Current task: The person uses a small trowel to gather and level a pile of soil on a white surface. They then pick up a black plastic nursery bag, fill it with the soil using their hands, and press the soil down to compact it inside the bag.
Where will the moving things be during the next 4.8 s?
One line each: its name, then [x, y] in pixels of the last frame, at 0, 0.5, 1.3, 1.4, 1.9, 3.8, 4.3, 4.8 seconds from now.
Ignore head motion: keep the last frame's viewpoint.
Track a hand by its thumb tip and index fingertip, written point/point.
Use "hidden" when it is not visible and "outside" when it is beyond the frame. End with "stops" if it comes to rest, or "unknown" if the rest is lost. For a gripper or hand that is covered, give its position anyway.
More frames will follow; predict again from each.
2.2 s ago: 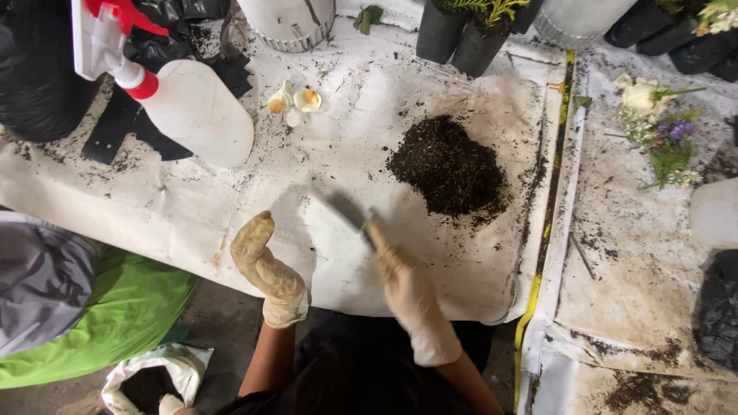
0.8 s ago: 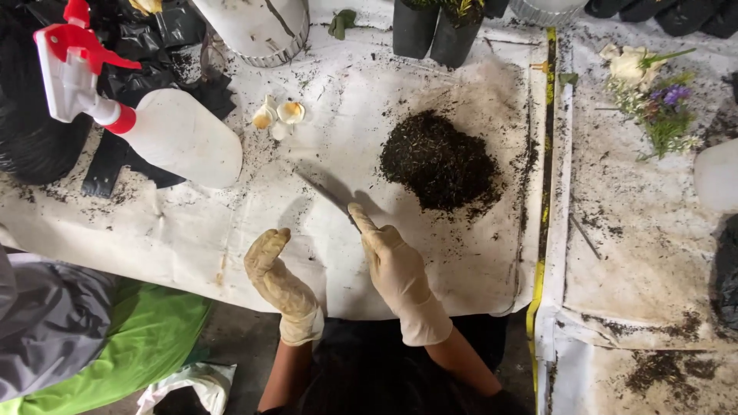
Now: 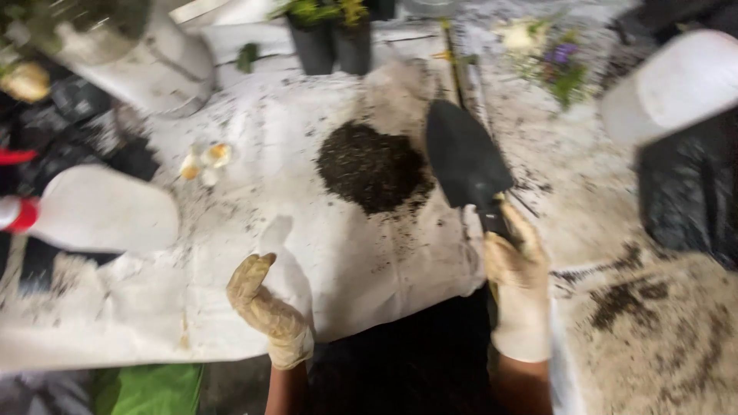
small black garden trowel: [473, 171] outside outside outside [555, 178] [389, 148] [396, 134] [410, 105]
left hand: [251, 297]/[267, 267] [292, 276]/[303, 245] [277, 292]/[281, 258] [279, 287]/[290, 259] [260, 299]/[281, 266] [293, 97]/[313, 85] [303, 96]/[340, 92] [329, 118]/[325, 89]
right hand: [487, 241]/[502, 206] outside outside outside [620, 216]/[589, 203] [435, 161]/[431, 140] [440, 150]/[435, 135] [447, 136]/[446, 119]

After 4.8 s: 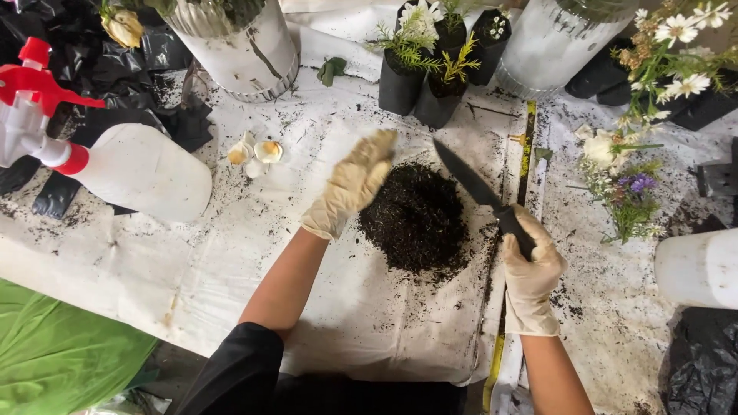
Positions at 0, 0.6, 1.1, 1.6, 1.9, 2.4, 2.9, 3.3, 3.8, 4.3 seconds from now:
small black garden trowel: [480, 190] [449, 209] [456, 203] [432, 223] [425, 233] [430, 230] [429, 231] [432, 227] [441, 237] [666, 343]
left hand: [393, 166]/[399, 135] [342, 138]/[389, 123] [351, 141]/[385, 129] [335, 139]/[386, 124] [339, 139]/[386, 125] [341, 138]/[386, 128] [343, 135]/[389, 126] [351, 138]/[396, 129] [358, 152]/[404, 139] [374, 159]/[402, 143]
right hand: [505, 234]/[512, 220] [487, 244]/[491, 227] [487, 237]/[492, 221] [478, 252]/[476, 235] [474, 256]/[472, 241] [477, 255]/[473, 242] [476, 257]/[475, 243] [482, 248]/[479, 235] [479, 261]/[486, 245] outside

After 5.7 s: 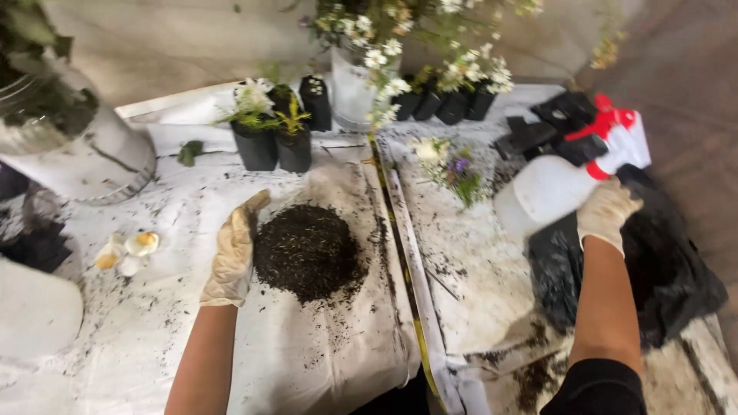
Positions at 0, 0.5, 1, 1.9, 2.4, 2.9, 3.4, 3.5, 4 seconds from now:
black plastic nursery bag: hidden hidden [650, 250] [347, 189] [339, 174] [348, 173] [343, 175] stops
left hand: [225, 208]/[251, 187] [237, 211]/[260, 194] [259, 206]/[277, 197] [320, 196]/[327, 178] [323, 191]/[318, 185] [331, 205]/[323, 208] [318, 199]/[323, 202] [318, 202]/[324, 205] [328, 205]/[333, 215]
right hand: [593, 201]/[607, 184] [666, 197]/[668, 193] [681, 264]/[671, 259] [380, 167]/[378, 162] [392, 170]/[393, 152] [352, 182]/[391, 164] [353, 179]/[370, 172] [350, 183]/[362, 181] [345, 193]/[349, 193]

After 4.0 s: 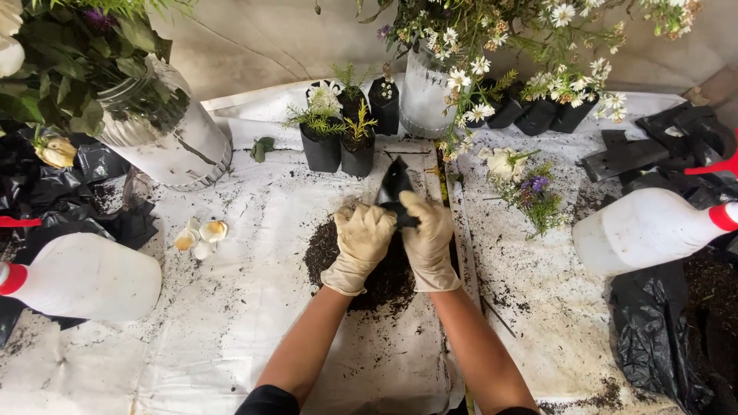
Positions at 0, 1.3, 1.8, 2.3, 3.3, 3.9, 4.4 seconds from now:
left hand: [382, 214]/[386, 225] [378, 217]/[380, 225] [386, 229]/[393, 227] [380, 225]/[388, 228] [371, 215]/[373, 222] [376, 211]/[381, 216] [379, 218]/[386, 223]
right hand: [401, 204]/[405, 205] [424, 195]/[414, 198] [404, 200]/[406, 199] [420, 204]/[420, 205] [405, 205]/[415, 202] [418, 203]/[420, 206] [414, 201]/[415, 207]

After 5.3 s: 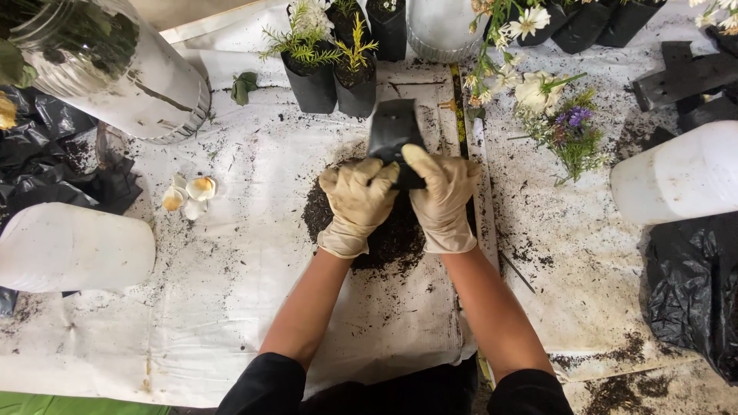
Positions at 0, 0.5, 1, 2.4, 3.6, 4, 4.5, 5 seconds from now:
right hand: [427, 159]/[420, 154] [422, 157]/[423, 176] [407, 156]/[414, 161] [407, 156]/[418, 154] [414, 148]/[422, 154] [434, 149]/[421, 155] [403, 160]/[423, 148] [419, 154]/[425, 160]

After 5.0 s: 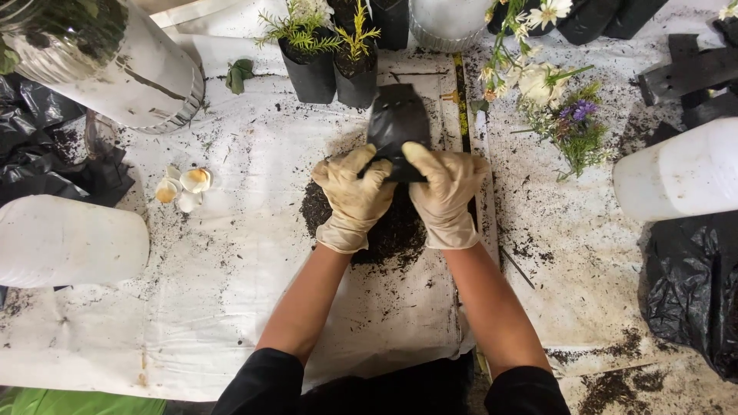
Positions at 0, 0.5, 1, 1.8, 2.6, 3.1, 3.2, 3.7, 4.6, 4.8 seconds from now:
black plastic nursery bag: [399, 130] [393, 136] [406, 137] [410, 137] [402, 134] [406, 133] [415, 131] [422, 147] [336, 179] [341, 172]
left hand: [389, 159]/[385, 166] [392, 167]/[388, 168] [387, 162]/[382, 173] [386, 153]/[377, 163] [388, 156]/[370, 167] [401, 165]/[390, 166] [411, 163]/[402, 163] [407, 204]/[395, 162] [364, 204]/[315, 113] [365, 195]/[313, 111]
right hand: [421, 147]/[428, 154] [420, 142]/[424, 154] [398, 158]/[406, 171] [412, 139]/[435, 147] [403, 154]/[417, 145] [426, 155]/[430, 143] [440, 147]/[446, 134] [448, 135]/[450, 128] [356, 135]/[340, 141] [378, 173]/[372, 162]

